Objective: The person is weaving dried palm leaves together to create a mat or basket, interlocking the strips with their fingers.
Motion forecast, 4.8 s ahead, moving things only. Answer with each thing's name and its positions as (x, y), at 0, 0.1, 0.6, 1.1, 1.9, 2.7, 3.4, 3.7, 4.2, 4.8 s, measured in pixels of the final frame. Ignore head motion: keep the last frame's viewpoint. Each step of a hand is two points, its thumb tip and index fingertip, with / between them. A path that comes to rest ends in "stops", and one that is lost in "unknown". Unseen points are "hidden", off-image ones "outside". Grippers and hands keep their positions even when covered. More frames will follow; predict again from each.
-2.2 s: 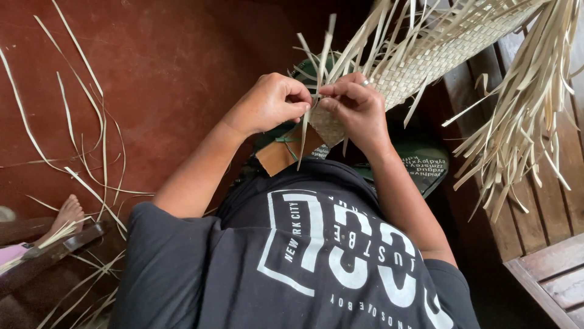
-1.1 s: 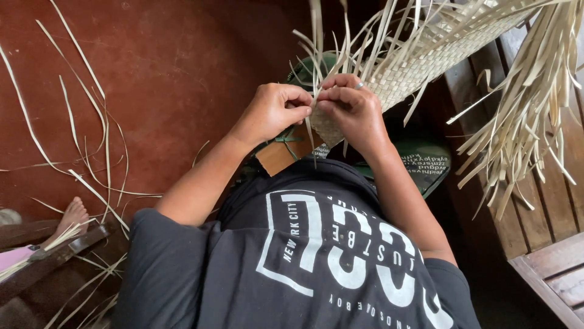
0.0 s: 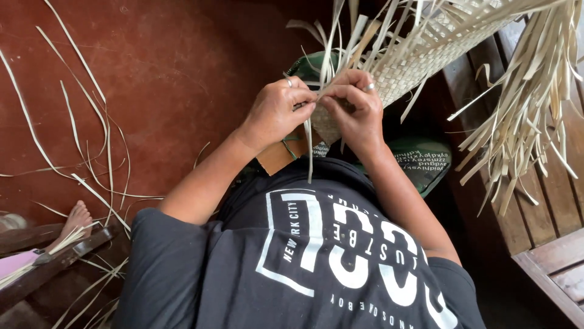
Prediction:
left hand: (313, 105)/(315, 104) (316, 106)/(319, 103) (317, 109)/(318, 108) (322, 108)/(321, 109) (329, 107)/(321, 110) (340, 112)/(336, 111) (341, 110)/(342, 100) (339, 107)/(336, 97) (267, 31)/(293, 51) (289, 83)/(283, 103)
right hand: (321, 96)/(325, 92) (322, 97)/(331, 97) (319, 99)/(324, 94) (319, 123)/(318, 117) (342, 110)/(344, 100) (343, 96)/(352, 93) (348, 105)/(350, 101) (340, 103)/(345, 96) (332, 108)/(330, 98) (317, 114)/(311, 109)

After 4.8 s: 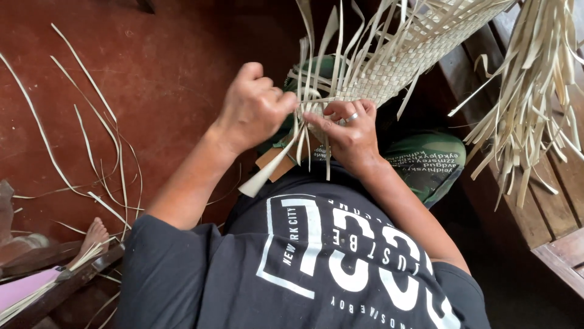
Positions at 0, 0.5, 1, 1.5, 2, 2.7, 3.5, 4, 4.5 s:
woven palm leaf mat: (406, 53) (401, 54) (398, 65) (402, 68) (402, 64) (395, 65) (394, 64) (401, 65) (407, 69)
left hand: (282, 90)/(277, 110) (302, 100)/(300, 98) (304, 119)/(300, 119) (311, 129)/(308, 123) (304, 124)/(298, 129) (304, 114)/(307, 116) (308, 112)/(304, 123) (327, 112)/(319, 123) (328, 118)/(330, 121)
right hand: (313, 119)/(305, 114) (316, 126)/(312, 125) (335, 132)/(334, 117) (318, 125)/(317, 132) (317, 117)/(318, 114) (355, 105)/(358, 103) (379, 84)/(416, 63) (392, 77)/(463, 48) (400, 120)/(404, 122)

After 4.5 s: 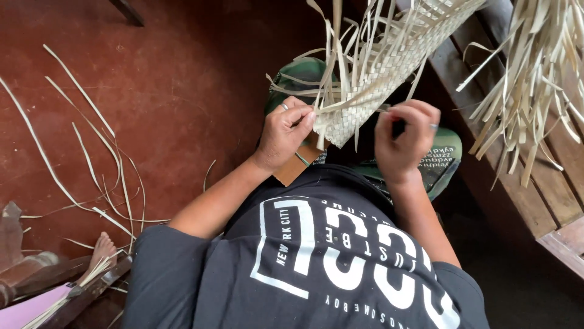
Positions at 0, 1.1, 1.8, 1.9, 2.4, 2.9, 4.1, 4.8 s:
woven palm leaf mat: (388, 59) (398, 52) (395, 53) (397, 53) (396, 49) (400, 51) (395, 54) (401, 52)
left hand: (313, 115)/(316, 118) (322, 122)/(323, 122) (323, 116)/(319, 119) (326, 122)/(322, 125) (324, 115)/(321, 111) (329, 116)/(332, 117) (331, 120)/(323, 120) (337, 119)/(328, 123)
right hand: (386, 112)/(389, 113) (323, 122)/(329, 115) (327, 132)/(329, 134) (334, 117)/(332, 124) (343, 104)/(349, 102) (336, 112)/(342, 111) (335, 134)/(340, 132) (380, 118)/(381, 113)

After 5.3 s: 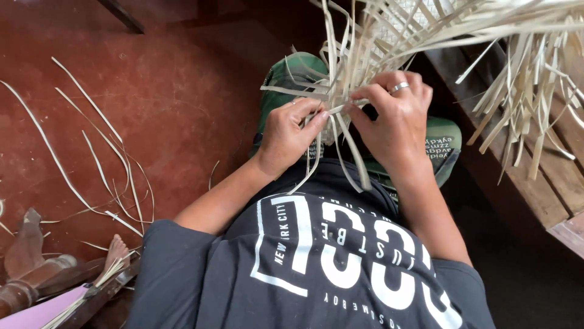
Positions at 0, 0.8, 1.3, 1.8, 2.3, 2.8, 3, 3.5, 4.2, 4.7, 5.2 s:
woven palm leaf mat: (391, 44) (386, 45) (392, 46) (380, 50) (385, 46) (382, 38) (383, 44) (390, 45) (384, 47) (370, 51) (372, 49)
left hand: (328, 114)/(326, 114) (330, 113)/(331, 115) (332, 110)/(331, 111) (318, 90)/(311, 94) (332, 98)/(331, 96) (335, 103)/(332, 102) (333, 100)/(330, 104) (332, 107)/(326, 103) (331, 97)/(320, 106) (299, 70)/(307, 101) (289, 123)/(285, 111)
right hand: (350, 104)/(357, 98) (340, 134)/(343, 139) (335, 128)/(334, 134) (399, 75)/(394, 67) (339, 92)/(343, 88) (348, 82)/(354, 80) (337, 129)/(339, 123) (343, 123)/(338, 127) (361, 95)/(370, 81) (348, 93)/(361, 93) (348, 94)/(355, 90)

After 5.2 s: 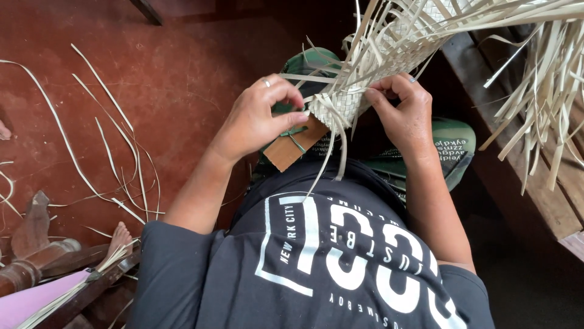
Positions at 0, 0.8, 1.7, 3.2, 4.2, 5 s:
left hand: (305, 118)/(302, 105) (306, 107)/(304, 108) (323, 119)/(339, 126) (262, 95)/(255, 101) (291, 83)/(293, 79) (310, 90)/(311, 96)
right hand: (366, 92)/(372, 89) (347, 100)/(341, 94) (370, 77)/(351, 85) (365, 71)/(348, 79) (335, 101)/(342, 94) (344, 88)/(350, 82)

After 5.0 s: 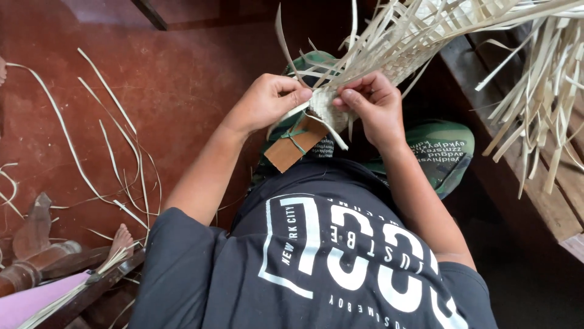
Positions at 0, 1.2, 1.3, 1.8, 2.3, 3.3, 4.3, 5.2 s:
woven palm leaf mat: (397, 48) (388, 53) (388, 53) (386, 53) (389, 52) (393, 52) (399, 48) (399, 51)
left hand: (311, 92)/(311, 98) (299, 95)/(298, 90) (299, 97)/(298, 92) (291, 99)/(293, 97) (304, 106)/(306, 98) (306, 90)/(305, 95) (318, 101)/(316, 97) (318, 103)/(322, 100)
right hand: (343, 90)/(350, 85) (313, 131)/(327, 101) (311, 131)/(327, 100) (317, 132)/(333, 99) (362, 101)/(374, 97) (369, 83)/(372, 90) (366, 88)/(375, 94) (328, 116)/(324, 106)

